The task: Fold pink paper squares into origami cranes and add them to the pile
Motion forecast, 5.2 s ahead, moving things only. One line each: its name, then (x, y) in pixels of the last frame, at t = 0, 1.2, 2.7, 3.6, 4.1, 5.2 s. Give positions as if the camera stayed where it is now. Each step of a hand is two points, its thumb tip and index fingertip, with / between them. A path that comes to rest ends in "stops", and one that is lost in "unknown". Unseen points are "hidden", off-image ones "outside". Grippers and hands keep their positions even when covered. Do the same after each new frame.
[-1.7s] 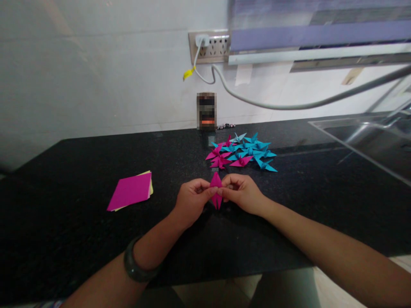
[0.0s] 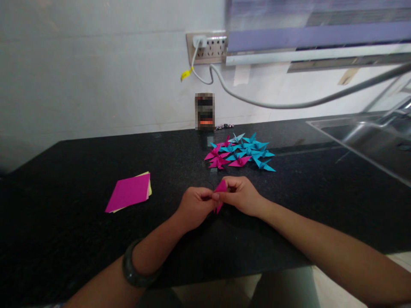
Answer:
partly folded pink origami crane: (220, 194) (212, 187) (216, 190) (214, 186) stops
left hand: (221, 200)/(218, 206) (217, 190)/(214, 200) (220, 194)/(218, 202) (213, 182)/(219, 190) (217, 186)/(220, 192) (216, 184)/(215, 189)
right hand: (213, 197)/(221, 198) (219, 189)/(211, 178) (218, 190)/(218, 190) (221, 195)/(214, 194) (216, 186)/(220, 189) (217, 186)/(227, 194)

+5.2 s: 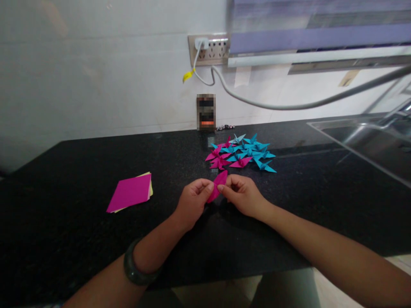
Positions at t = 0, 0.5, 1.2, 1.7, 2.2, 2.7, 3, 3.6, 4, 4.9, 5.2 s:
partly folded pink origami crane: (217, 187) (217, 191) (218, 187) (220, 198) (218, 191) (216, 188) (217, 193) (213, 188) (214, 188) (217, 187) (218, 186)
left hand: (217, 185)/(216, 190) (217, 185)/(220, 196) (219, 189)/(216, 185) (217, 192)/(214, 188) (219, 189)/(220, 188) (222, 195)/(222, 192) (217, 194)/(219, 203) (214, 182)/(213, 196) (214, 183)/(214, 196) (216, 193)/(218, 190) (214, 190)/(219, 191)
right hand: (218, 187)/(228, 195) (217, 198)/(215, 184) (219, 191)/(220, 186) (223, 192)/(221, 191) (223, 187)/(218, 184) (218, 188)/(222, 189) (216, 190)/(220, 193) (219, 189)/(218, 187) (218, 189)/(218, 188) (222, 189)/(223, 192) (222, 188)/(218, 179)

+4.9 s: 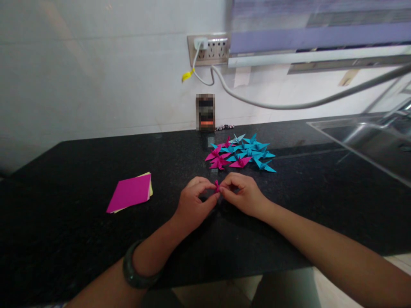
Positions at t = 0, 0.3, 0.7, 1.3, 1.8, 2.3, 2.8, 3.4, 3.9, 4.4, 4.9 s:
left hand: (216, 193)/(218, 190) (214, 191)/(218, 191) (215, 191)/(219, 193) (217, 192)/(215, 180) (216, 190)/(215, 189) (216, 186)/(214, 193) (216, 184)/(218, 188) (212, 182)/(213, 183) (215, 189)/(214, 180) (219, 188)/(219, 188) (219, 189)/(215, 192)
right hand: (221, 189)/(222, 192) (221, 188)/(217, 179) (222, 189)/(217, 183) (224, 185)/(218, 187) (219, 186)/(219, 189) (215, 193)/(218, 197) (218, 191)/(218, 185) (220, 192)/(212, 188) (220, 189)/(214, 183) (219, 186)/(219, 189) (217, 191)/(219, 192)

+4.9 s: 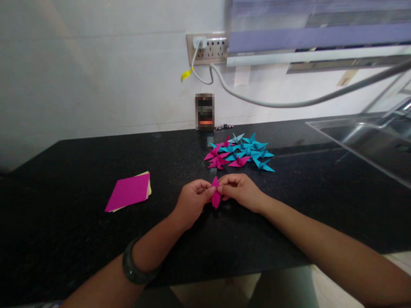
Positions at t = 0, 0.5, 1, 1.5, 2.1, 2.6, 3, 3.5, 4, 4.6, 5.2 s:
partly folded pink origami crane: (216, 192) (215, 192) (213, 190) (216, 182) (216, 181) (216, 181) (217, 184) (218, 186) (217, 189) stops
left hand: (218, 188)/(213, 191) (217, 188)/(207, 181) (213, 185)/(205, 183) (219, 189)/(217, 189) (218, 189)/(217, 193) (216, 190)/(216, 193) (218, 187)/(216, 190) (219, 191)/(219, 191) (218, 187)/(219, 196) (218, 189)/(218, 194) (218, 187)/(217, 187)
right hand: (216, 190)/(218, 191) (215, 191)/(217, 183) (220, 191)/(215, 181) (218, 184)/(219, 187) (219, 184)/(222, 182) (217, 188)/(221, 185) (221, 187)/(222, 187) (223, 188)/(217, 188) (226, 191)/(218, 195) (216, 189)/(220, 187) (214, 192)/(220, 192)

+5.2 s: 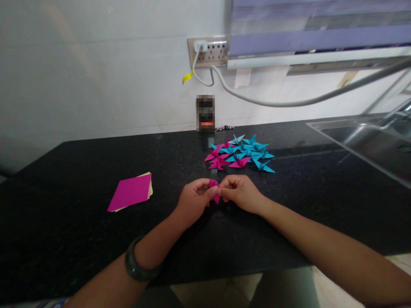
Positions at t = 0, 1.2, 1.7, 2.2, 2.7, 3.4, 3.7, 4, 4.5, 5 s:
left hand: (218, 188)/(217, 188) (220, 192)/(215, 187) (217, 187)/(215, 190) (219, 188)/(211, 181) (217, 186)/(218, 182) (217, 187)/(219, 191) (218, 187)/(219, 192) (219, 188)/(220, 195) stops

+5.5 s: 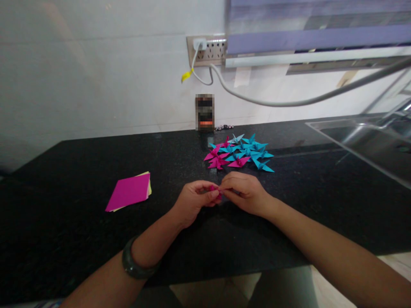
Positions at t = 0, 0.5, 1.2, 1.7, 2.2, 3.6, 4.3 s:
partly folded pink origami crane: (215, 192) (215, 189) (214, 186) (211, 185) (209, 185) (214, 186) (214, 187)
left hand: (220, 192)/(218, 189) (219, 192)/(218, 188) (220, 192)/(220, 189) (218, 189)/(218, 188) (215, 185)/(213, 193) (216, 186)/(215, 177) (217, 188)/(216, 177)
right hand: (224, 191)/(218, 195) (223, 191)/(220, 193) (222, 188)/(223, 195) (220, 190)/(218, 194) (220, 190)/(219, 195) (213, 191)/(213, 185) (213, 191)/(215, 184)

